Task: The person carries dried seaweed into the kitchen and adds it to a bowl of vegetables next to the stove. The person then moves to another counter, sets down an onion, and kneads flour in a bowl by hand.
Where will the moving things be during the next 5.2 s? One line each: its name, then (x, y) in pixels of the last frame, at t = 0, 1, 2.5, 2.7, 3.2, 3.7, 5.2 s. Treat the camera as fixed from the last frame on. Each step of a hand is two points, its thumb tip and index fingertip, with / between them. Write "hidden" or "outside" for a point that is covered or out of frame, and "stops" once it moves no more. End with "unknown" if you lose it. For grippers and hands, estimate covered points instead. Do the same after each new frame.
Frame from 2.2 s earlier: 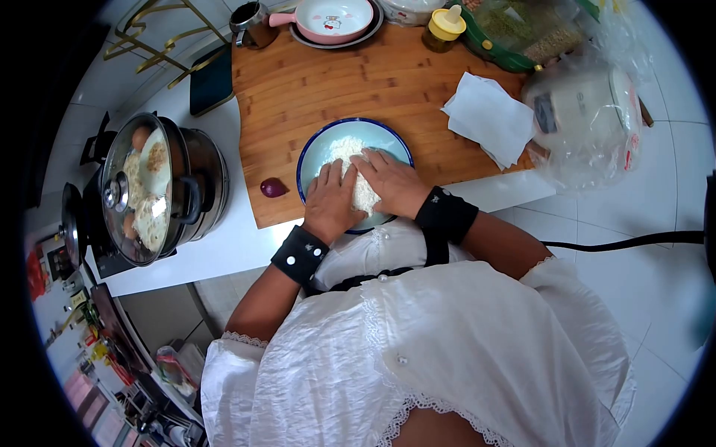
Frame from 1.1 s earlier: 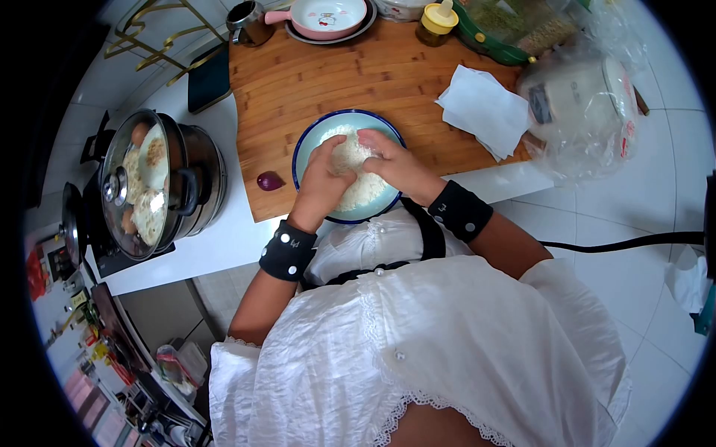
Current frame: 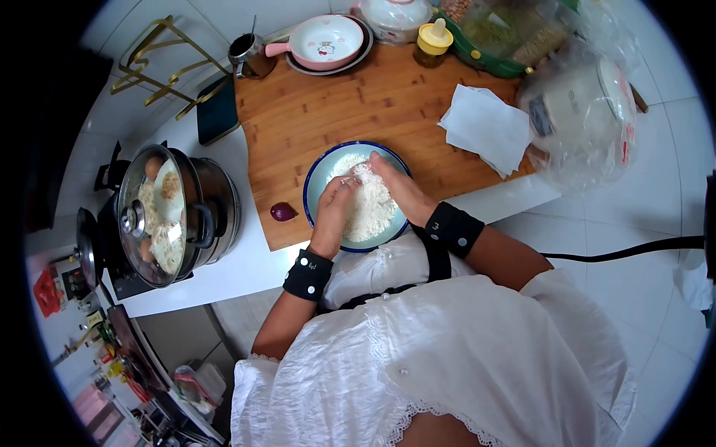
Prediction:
white flour: (365, 201) (364, 180) (358, 174) (359, 173) (361, 182) stops
left hand: (351, 184)/(361, 181) (339, 150)/(345, 144) (363, 179)/(352, 149) (351, 175)/(333, 152) (344, 154)/(349, 156) (332, 149)/(345, 148) (349, 168)/(347, 156)
right hand: (377, 153)/(356, 167) (363, 128)/(353, 141) (362, 173)/(357, 145) (367, 170)/(373, 142) (363, 147)/(355, 159) (371, 133)/(350, 147) (360, 158)/(353, 157)

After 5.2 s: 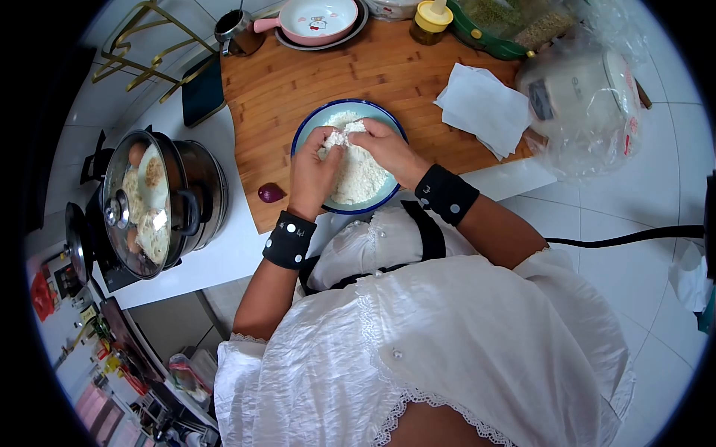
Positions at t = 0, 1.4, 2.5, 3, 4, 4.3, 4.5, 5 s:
left hand: (341, 146)/(339, 134) (343, 154)/(342, 128) (344, 170)/(333, 141) (342, 145)/(331, 133) (329, 148)/(321, 139) (346, 148)/(334, 133) (347, 152)/(340, 131) (334, 162)/(339, 143)
right hand: (352, 136)/(345, 135) (357, 148)/(353, 119) (360, 157)/(356, 132) (355, 116)/(353, 126) (367, 107)/(363, 125) (357, 110)/(344, 127) (359, 111)/(345, 127) (368, 105)/(345, 120)

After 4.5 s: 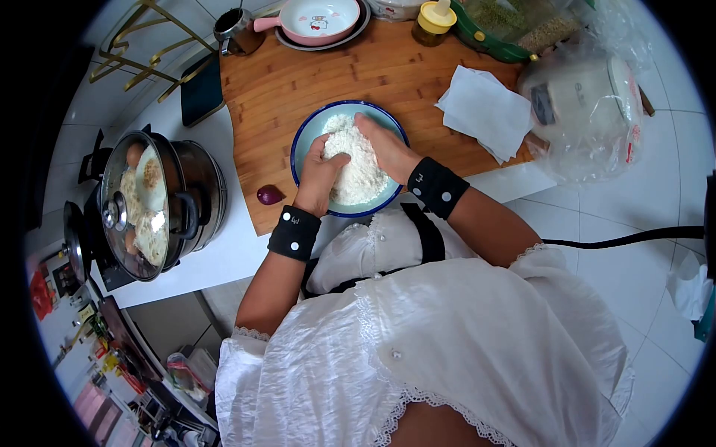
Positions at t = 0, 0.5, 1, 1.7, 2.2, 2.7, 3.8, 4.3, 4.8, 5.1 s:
white flour: (356, 163) (359, 165) (357, 165) (353, 161) (352, 158) (357, 167) (348, 136) (352, 149) (357, 167) (354, 165)
left hand: (347, 155)/(341, 134) (334, 166)/(339, 146) (338, 147)/(339, 129) (357, 190)/(348, 149) (344, 159)/(342, 135) (353, 174)/(348, 138) (343, 137)/(342, 135) (348, 141)/(349, 133) (334, 148)/(336, 138) (330, 147)/(323, 140)
right hand: (360, 114)/(346, 129) (370, 109)/(346, 123) (352, 115)/(339, 126) (366, 177)/(352, 146) (362, 152)/(354, 131) (364, 155)/(363, 122) (350, 146)/(353, 139) (352, 150)/(346, 135) (367, 143)/(362, 125) (365, 144)/(363, 127)

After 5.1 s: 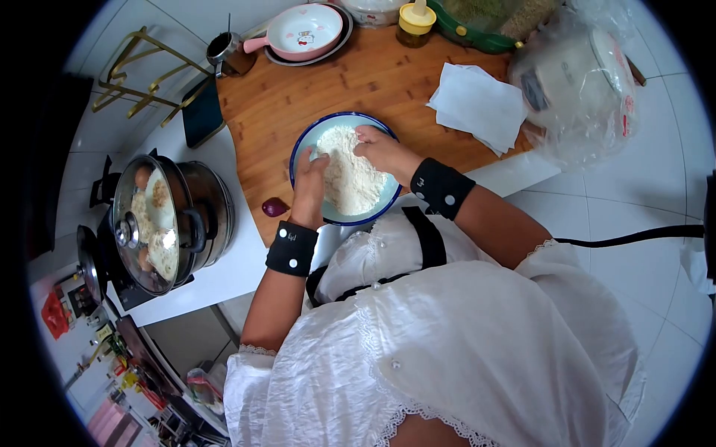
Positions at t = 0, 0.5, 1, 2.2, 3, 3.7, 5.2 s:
left hand: (324, 155)/(319, 149) (330, 176)/(335, 153) (327, 193)/(326, 186) (331, 176)/(321, 155) (336, 168)/(326, 160) (333, 162)/(338, 151) (349, 210)/(354, 204)
right hand: (358, 148)/(356, 133) (356, 161)/(341, 148) (360, 168)/(352, 160) (350, 157)/(354, 140) (355, 139)/(355, 150) (353, 120)/(337, 145) (379, 201)/(364, 202)

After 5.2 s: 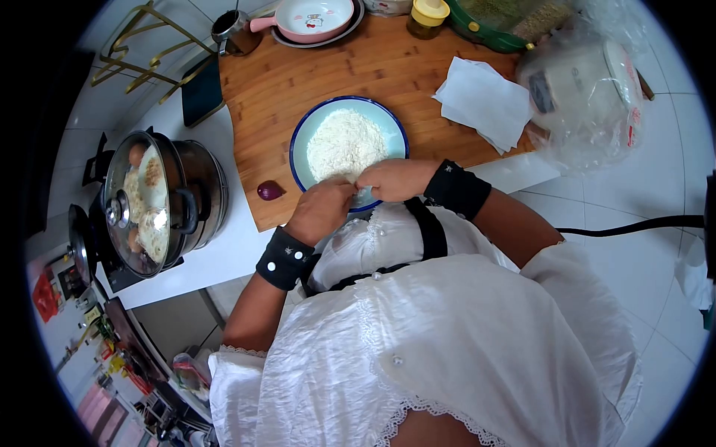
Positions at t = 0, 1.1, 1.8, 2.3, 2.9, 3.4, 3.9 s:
white flour: (346, 146) (352, 157) (354, 159) (355, 157) (358, 158) (357, 160) (360, 164)
left hand: (348, 197)/(353, 191) (331, 147)/(323, 125) (354, 193)/(343, 142) (348, 168)/(339, 132) (339, 153)/(323, 142) (343, 139)/(345, 136) (336, 142)/(345, 143)
right hand: (379, 190)/(363, 190) (353, 134)/(348, 114) (379, 174)/(358, 133) (363, 157)/(361, 134) (369, 125)/(374, 124) (359, 117)/(350, 132) (362, 114)/(355, 125)

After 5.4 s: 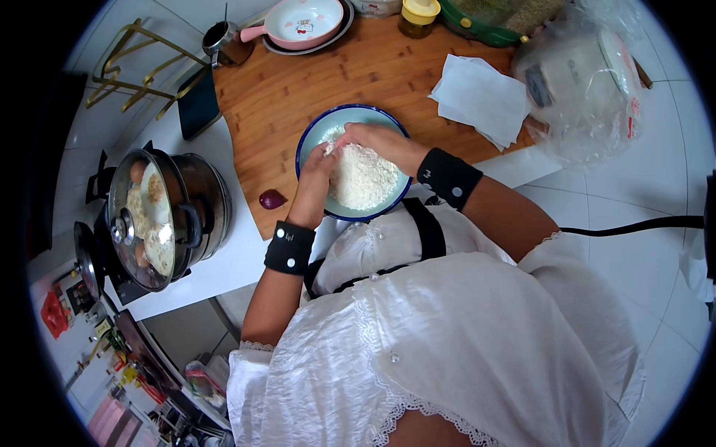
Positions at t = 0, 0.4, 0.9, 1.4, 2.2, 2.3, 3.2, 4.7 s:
left hand: (335, 152)/(337, 142) (369, 201)/(352, 153) (350, 173)/(342, 139) (352, 177)/(345, 142) (344, 145)/(350, 138) (339, 145)/(347, 139) (330, 137)/(343, 138) (360, 176)/(351, 146)
right hand: (346, 131)/(337, 146) (389, 187)/(358, 147) (368, 153)/(361, 139) (366, 153)/(362, 128) (359, 122)/(349, 135) (360, 122)/(351, 136) (352, 119)/(344, 132) (372, 164)/(367, 135)

